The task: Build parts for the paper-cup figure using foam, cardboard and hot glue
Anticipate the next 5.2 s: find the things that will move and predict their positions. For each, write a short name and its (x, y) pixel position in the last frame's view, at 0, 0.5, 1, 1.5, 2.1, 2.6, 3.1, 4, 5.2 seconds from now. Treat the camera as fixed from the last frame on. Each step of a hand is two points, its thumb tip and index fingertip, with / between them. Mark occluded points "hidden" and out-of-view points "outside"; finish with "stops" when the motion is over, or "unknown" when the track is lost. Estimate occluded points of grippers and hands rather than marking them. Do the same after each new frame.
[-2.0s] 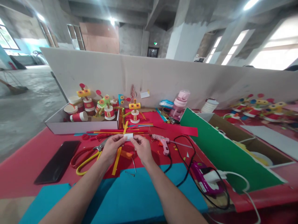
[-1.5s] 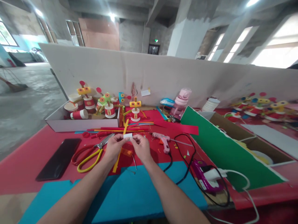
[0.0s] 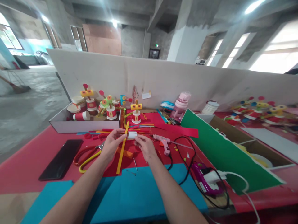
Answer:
pink hot glue gun: (164, 141) (164, 141) (164, 141) (156, 134) (147, 134) (144, 135) (145, 135) (145, 135) (147, 135)
left hand: (127, 135)/(126, 131) (129, 138)/(129, 133) (131, 140)/(132, 136) (130, 139)/(130, 134) (131, 140)/(131, 134) (132, 141)/(132, 135) stops
right hand: (135, 137)/(134, 136) (144, 135)/(142, 136) (163, 145)/(164, 143) (158, 138)/(154, 139) (147, 142)/(148, 134) (146, 142)/(147, 132) (146, 142)/(147, 134) (147, 142)/(148, 133) (149, 142)/(150, 136)

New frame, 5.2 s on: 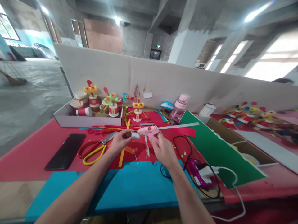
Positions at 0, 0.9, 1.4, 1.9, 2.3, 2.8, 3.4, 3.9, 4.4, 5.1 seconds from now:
pink hot glue gun: (150, 131) (152, 131) (153, 131) (153, 132) (153, 132) (159, 131) (162, 134) (161, 137) stops
left hand: (135, 137)/(134, 133) (134, 137)/(134, 132) (134, 137)/(133, 132) (135, 137)/(134, 133) (135, 137)/(134, 133) (135, 137)/(134, 130) (133, 136)/(133, 129) (134, 136)/(133, 129) (133, 133)/(128, 130) (132, 134)/(132, 129)
right hand: (152, 138)/(152, 132) (153, 138)/(154, 133) (154, 138)/(155, 133) (154, 138)/(155, 133) (154, 138)/(155, 134) (159, 134)/(157, 137) (159, 137)/(159, 140) (159, 135)/(162, 135) (134, 131)/(134, 129) (142, 129)/(140, 130)

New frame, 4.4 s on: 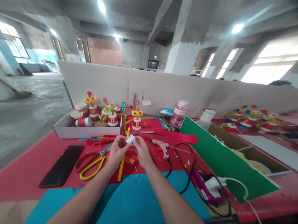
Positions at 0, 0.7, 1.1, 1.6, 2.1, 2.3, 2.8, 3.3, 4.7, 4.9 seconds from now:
small white cardboard tube: (130, 140) (138, 142) (139, 143) (133, 138) (134, 138) stops
left hand: (132, 143)/(127, 140) (131, 144)/(131, 139) (135, 148)/(135, 144) (131, 143)/(130, 141) (132, 144)/(131, 141) (132, 144)/(131, 141) (133, 145)/(130, 145) (133, 145)/(130, 145) (133, 144)/(131, 143) (134, 144)/(132, 143)
right hand: (133, 140)/(134, 138) (141, 138)/(139, 139) (142, 138)/(140, 140) (137, 141)/(138, 138) (135, 142)/(133, 139) (134, 142)/(133, 139) (134, 143)/(132, 141) stops

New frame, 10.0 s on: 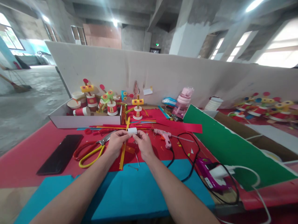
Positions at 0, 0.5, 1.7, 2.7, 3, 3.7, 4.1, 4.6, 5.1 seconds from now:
small white cardboard tube: (132, 131) (132, 131) (132, 131) (133, 129) (133, 129) (133, 131) (134, 128) (134, 128) (150, 122)
left hand: (132, 135)/(130, 136) (133, 135)/(130, 136) (132, 135)/(130, 136) (133, 133)/(132, 131) (132, 132)/(130, 133) (131, 131)/(129, 133) (132, 131)/(133, 130) (91, 154)/(92, 149) (90, 154)/(84, 140)
right hand: (133, 133)/(132, 133) (132, 133)/(132, 133) (132, 133)/(132, 133) (134, 132)/(133, 131) (134, 131)/(134, 131) (141, 126)/(136, 130) (134, 132)/(133, 129) (136, 131)/(136, 128) (151, 124)/(151, 123)

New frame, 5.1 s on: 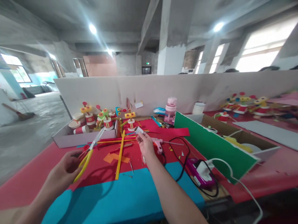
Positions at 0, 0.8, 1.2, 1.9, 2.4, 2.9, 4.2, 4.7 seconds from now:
scissors with red and yellow handles: (84, 158) (121, 152) (122, 153) stops
left hand: (88, 165)/(83, 153) (121, 152)/(125, 141) (123, 152)/(126, 142) (124, 153)/(126, 143) (124, 155)/(127, 145) (124, 155)/(127, 145) (125, 155)/(127, 147) (126, 155)/(128, 148)

